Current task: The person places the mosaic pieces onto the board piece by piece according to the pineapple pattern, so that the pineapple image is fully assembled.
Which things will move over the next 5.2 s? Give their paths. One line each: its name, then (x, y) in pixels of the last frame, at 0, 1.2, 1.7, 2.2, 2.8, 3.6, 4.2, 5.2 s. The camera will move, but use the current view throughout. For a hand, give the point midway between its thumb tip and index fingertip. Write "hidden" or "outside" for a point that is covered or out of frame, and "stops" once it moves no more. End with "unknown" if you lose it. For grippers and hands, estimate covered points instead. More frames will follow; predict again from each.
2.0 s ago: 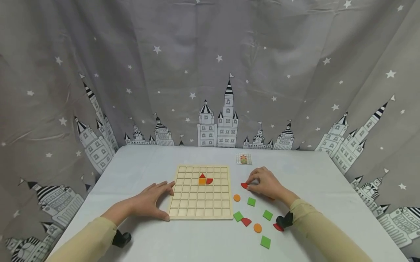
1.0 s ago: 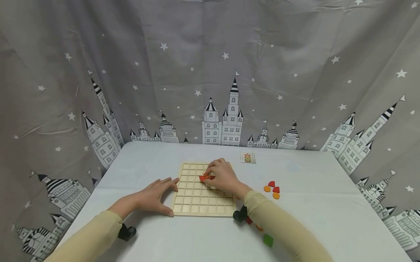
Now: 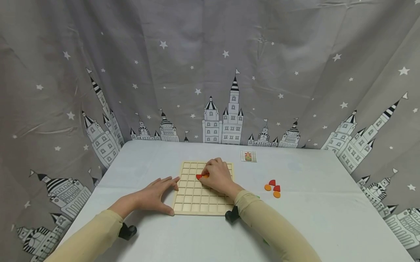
right hand: (194, 177) (206, 163) (233, 166) (261, 179) (274, 194) (270, 194) stops

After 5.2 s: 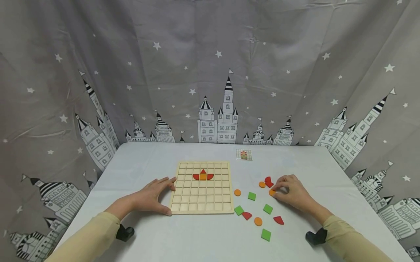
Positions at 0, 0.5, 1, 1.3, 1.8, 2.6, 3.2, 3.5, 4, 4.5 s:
orange round mosaic piece: (272, 193) (256, 178) (215, 178) (207, 182) (203, 183) stops
right hand: (265, 193) (248, 179) (208, 178) (199, 182) (196, 183) (201, 178) (240, 173) (257, 177) (265, 184) (259, 183)

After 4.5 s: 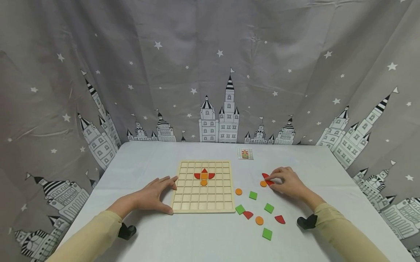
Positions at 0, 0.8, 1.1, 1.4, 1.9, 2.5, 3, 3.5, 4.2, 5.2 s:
red quarter-circle mosaic piece: (270, 183) (273, 185) (274, 185) (274, 185) (273, 184) (273, 184) (269, 180) (228, 177) (212, 181) (211, 183)
right hand: (260, 183) (264, 185) (264, 185) (263, 185) (263, 185) (264, 185) (258, 182) (219, 178) (202, 182) (211, 174)

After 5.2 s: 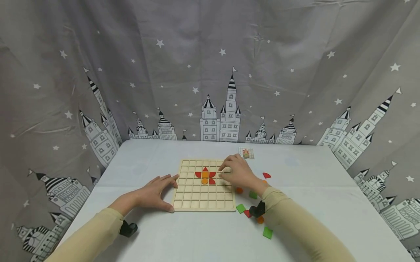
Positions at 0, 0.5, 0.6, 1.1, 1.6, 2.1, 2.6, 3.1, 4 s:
red quarter-circle mosaic piece: (266, 175) (266, 175) (266, 175) (266, 175) (267, 174) (269, 174) (269, 174) (268, 174) (224, 170)
right hand: (212, 173) (235, 166) (240, 167) (256, 171) (258, 174) (261, 173) (263, 174) (263, 174) (219, 170)

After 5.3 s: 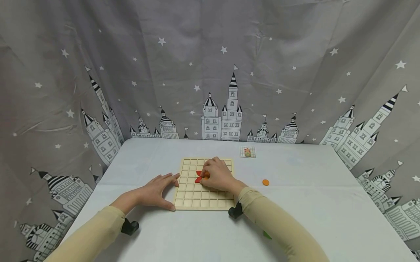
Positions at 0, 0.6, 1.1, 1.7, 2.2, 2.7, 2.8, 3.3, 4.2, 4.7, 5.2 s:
green square mosaic piece: (255, 193) (255, 193) (255, 193) (255, 193) (255, 193) (256, 193) (256, 192) (255, 192) (254, 186) (227, 180) (207, 186)
right hand: (194, 179) (201, 172) (226, 167) (252, 173) (253, 191) (250, 194) (250, 193) (250, 192) (248, 187) (222, 181) (204, 185)

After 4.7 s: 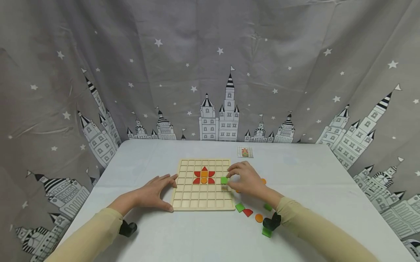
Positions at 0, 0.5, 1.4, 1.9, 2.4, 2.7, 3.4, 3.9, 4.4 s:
green square mosaic piece: (224, 180) (205, 186) stops
right hand: (220, 181) (201, 186) (200, 188) (200, 187) (218, 170) (233, 171) (256, 179) stops

